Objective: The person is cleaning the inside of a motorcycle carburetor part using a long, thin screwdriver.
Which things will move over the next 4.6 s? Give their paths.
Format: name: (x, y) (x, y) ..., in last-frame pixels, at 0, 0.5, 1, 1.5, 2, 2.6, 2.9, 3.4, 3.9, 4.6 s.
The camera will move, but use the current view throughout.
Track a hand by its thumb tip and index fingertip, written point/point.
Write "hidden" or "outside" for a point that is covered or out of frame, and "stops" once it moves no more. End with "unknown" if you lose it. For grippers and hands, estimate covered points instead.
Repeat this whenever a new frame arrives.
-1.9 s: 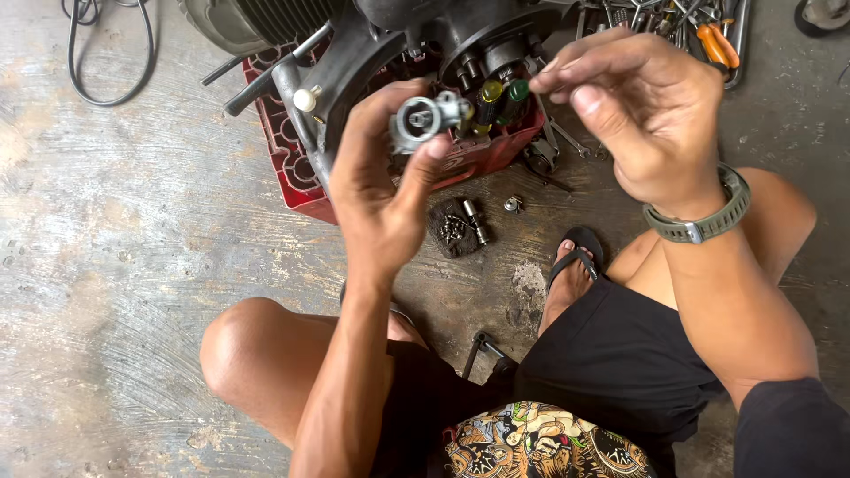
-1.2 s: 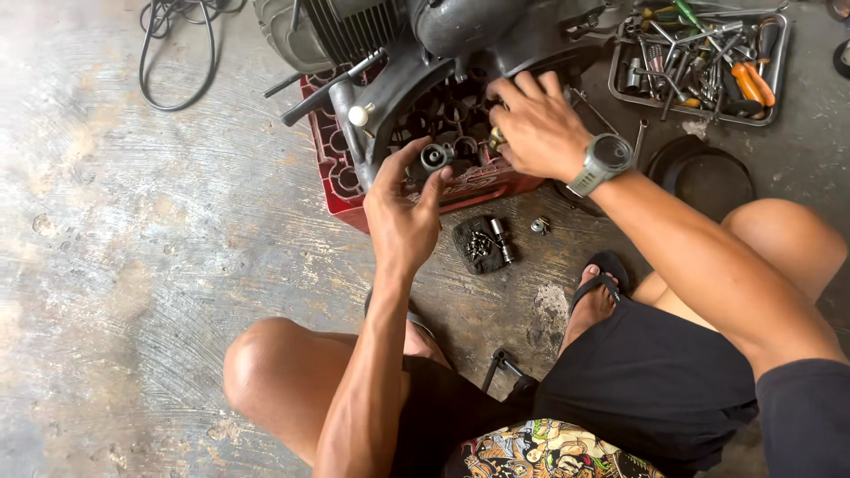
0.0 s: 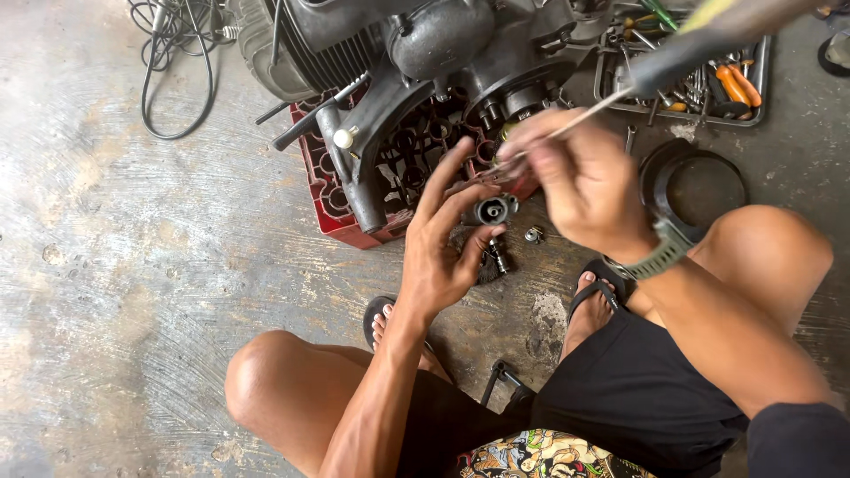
small grey metal carburetor part: (494, 210) (476, 200) (471, 199) (433, 199) (427, 203) (435, 188) (456, 196) (474, 198) (463, 181) (460, 181)
long screwdriver with black and yellow handle: (637, 84) (659, 187) (651, 211) (704, 131) (697, 96) (704, 100) (722, 157) (648, 242) (620, 235) (609, 278)
left hand: (501, 219)/(497, 188) (484, 210)/(478, 181) (482, 210)/(466, 183) (494, 217)/(474, 175) (467, 191)/(463, 194) (456, 199)/(437, 170) (479, 213)/(452, 171) (487, 214)/(481, 183) (471, 201)/(438, 153) (463, 199)/(452, 155)
right hand: (535, 141)/(515, 139) (527, 199)/(546, 185) (523, 204)/(531, 193) (547, 168)/(564, 159) (544, 146)/(561, 140) (549, 147)/(570, 136) (562, 182)/(572, 171) (522, 208)/(534, 203) (514, 202)/(509, 202) (502, 223)/(508, 213)

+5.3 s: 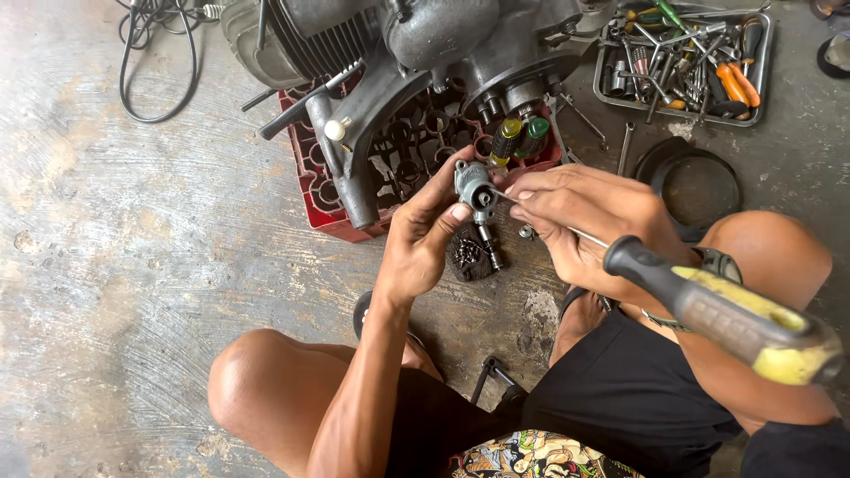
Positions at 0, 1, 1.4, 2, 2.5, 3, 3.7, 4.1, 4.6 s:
long screwdriver with black and yellow handle: (626, 256) (611, 275) (651, 234) (650, 235) (645, 233) (642, 231) (642, 216) (631, 218) (625, 235)
left hand: (469, 206)/(468, 151) (480, 209)/(483, 156) (470, 207)/(472, 153) (474, 210)/(478, 156) (470, 203)/(471, 150) (465, 202)/(469, 150) (463, 198)/(487, 170) (461, 196)/(484, 167) (454, 192)/(480, 166)
right hand: (514, 217)/(522, 208) (511, 233)/(519, 220) (523, 202)/(519, 197) (522, 211)/(516, 200) (519, 207)/(511, 205) (526, 202)/(518, 198) (524, 198)/(517, 190) (518, 208)/(518, 200) (513, 216)/(518, 220)

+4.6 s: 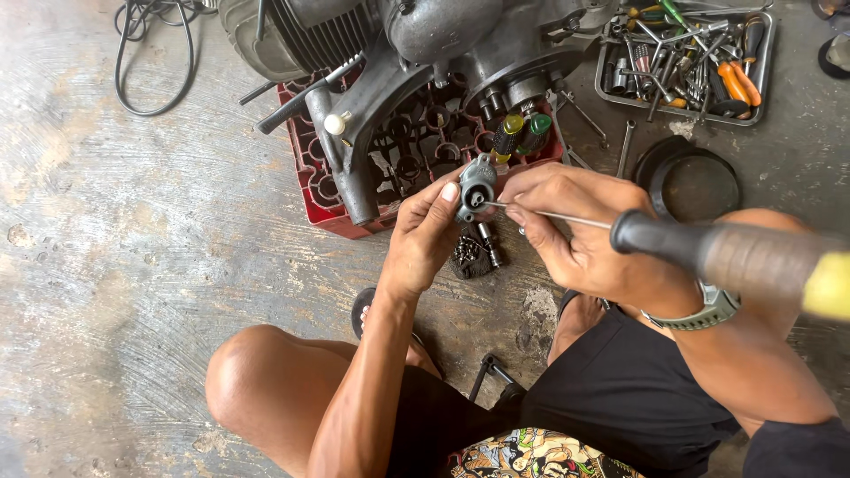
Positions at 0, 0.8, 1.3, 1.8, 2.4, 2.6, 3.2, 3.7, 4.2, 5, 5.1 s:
long screwdriver with black and yellow handle: (631, 232) (627, 244) (642, 255) (641, 258) (650, 268) (653, 274) (658, 278) (671, 239) (666, 241) (658, 240) (660, 231)
left hand: (455, 188)/(483, 162) (455, 188)/(482, 161) (461, 190)/(488, 169) (465, 190)/(496, 170) (462, 191)/(497, 174) (453, 185)/(490, 165) (451, 186)/(498, 168) (456, 199)/(500, 172) (457, 203)/(497, 175) (458, 199)/(494, 180) (458, 201)/(492, 181)
right hand: (517, 213)/(521, 217) (519, 206)/(516, 209) (520, 207)/(512, 207) (517, 214)/(515, 213) (522, 221)/(518, 224) (521, 222)/(512, 218) (522, 220)/(522, 216) (535, 207)/(527, 205) (529, 209)/(524, 210) (528, 213)/(519, 214) (536, 212)/(522, 207)

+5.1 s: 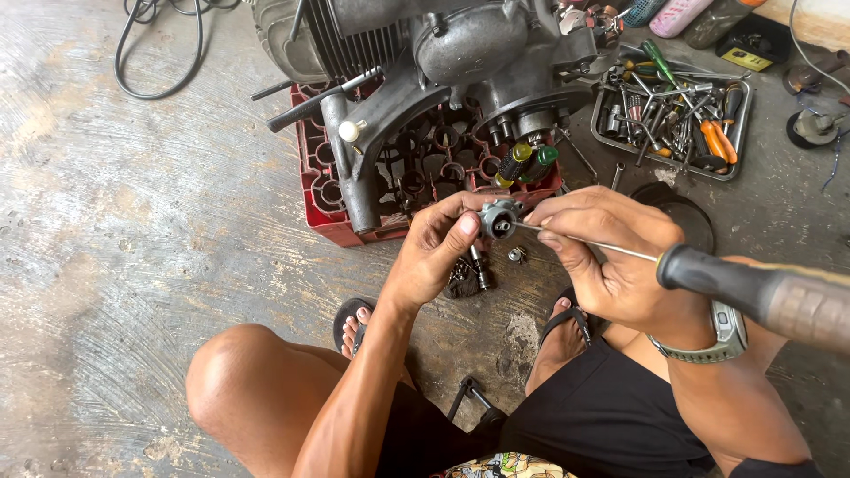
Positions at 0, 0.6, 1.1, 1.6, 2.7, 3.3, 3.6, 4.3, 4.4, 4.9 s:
small grey metal carburetor part: (499, 219) (497, 224) (493, 222) (494, 224) (492, 224) (491, 224) (496, 220) (489, 206) (486, 204) (492, 198)
long screwdriver with black and yellow handle: (676, 267) (679, 280) (674, 285) (678, 287) (659, 285) (635, 300) (647, 285) (670, 270) (661, 280) (671, 261)
left hand: (476, 219)/(506, 204) (471, 216)/(506, 215) (466, 210)/(504, 208) (463, 210)/(505, 217) (464, 204)/(508, 215) (463, 202)/(505, 212) (469, 205)/(506, 205) (458, 202)/(497, 186) (451, 199)/(493, 183) (469, 212)/(492, 176)
right hand: (557, 237)/(542, 231) (548, 240)/(542, 238) (545, 240)/(537, 239) (545, 243)/(536, 244) (539, 238)/(529, 239) (526, 249)/(524, 247) (535, 234)/(529, 233) (534, 230)/(535, 227) (529, 235)/(526, 229) (537, 225)/(537, 203)

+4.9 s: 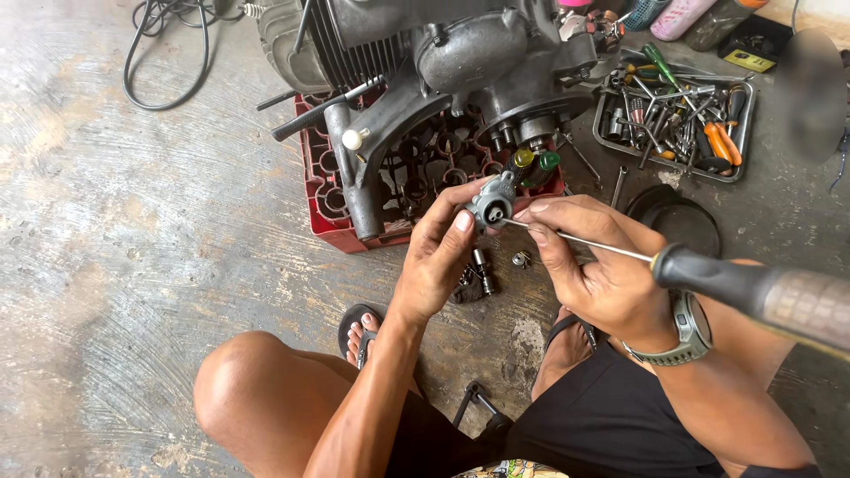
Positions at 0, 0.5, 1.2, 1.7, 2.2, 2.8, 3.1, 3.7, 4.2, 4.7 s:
long screwdriver with black and yellow handle: (671, 266) (678, 279) (655, 330) (653, 343) (679, 305) (675, 312) (683, 307) (683, 292) (673, 285) (670, 282)
left hand: (469, 218)/(492, 183) (471, 224)/(490, 191) (463, 223)/(490, 195) (465, 227)/(490, 193) (468, 226)/(496, 198) (466, 225)/(492, 194) (472, 227)/(497, 196) (471, 219)/(508, 200) (469, 217)/(506, 198) (466, 217)/(496, 197)
right hand: (536, 231)/(536, 210) (545, 233)/(536, 217) (535, 241)/(524, 228) (536, 250)/(524, 232) (546, 238)/(530, 231) (543, 240)/(530, 234) (551, 239)/(538, 234) (553, 227)/(533, 222) (545, 234)/(535, 228) (539, 235)/(531, 226)

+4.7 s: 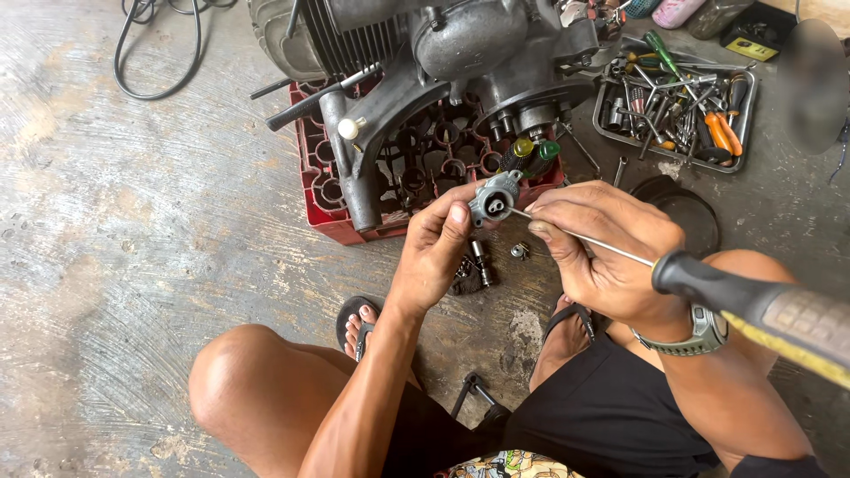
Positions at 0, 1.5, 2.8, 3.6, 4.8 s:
small grey metal carburetor part: (494, 199) (503, 204) (510, 219) (507, 217) (493, 206)
long screwdriver with black and yellow handle: (672, 272) (692, 242) (700, 214) (691, 237) (704, 263)
left hand: (464, 207)/(495, 187) (474, 208)/(501, 191) (477, 221)/(513, 204) (476, 215)/(509, 200) (456, 207)/(494, 188)
right hand: (539, 225)/(530, 216) (557, 210)/(536, 209) (554, 222)/(537, 218) (552, 227)/(536, 221) (540, 232)/(534, 223)

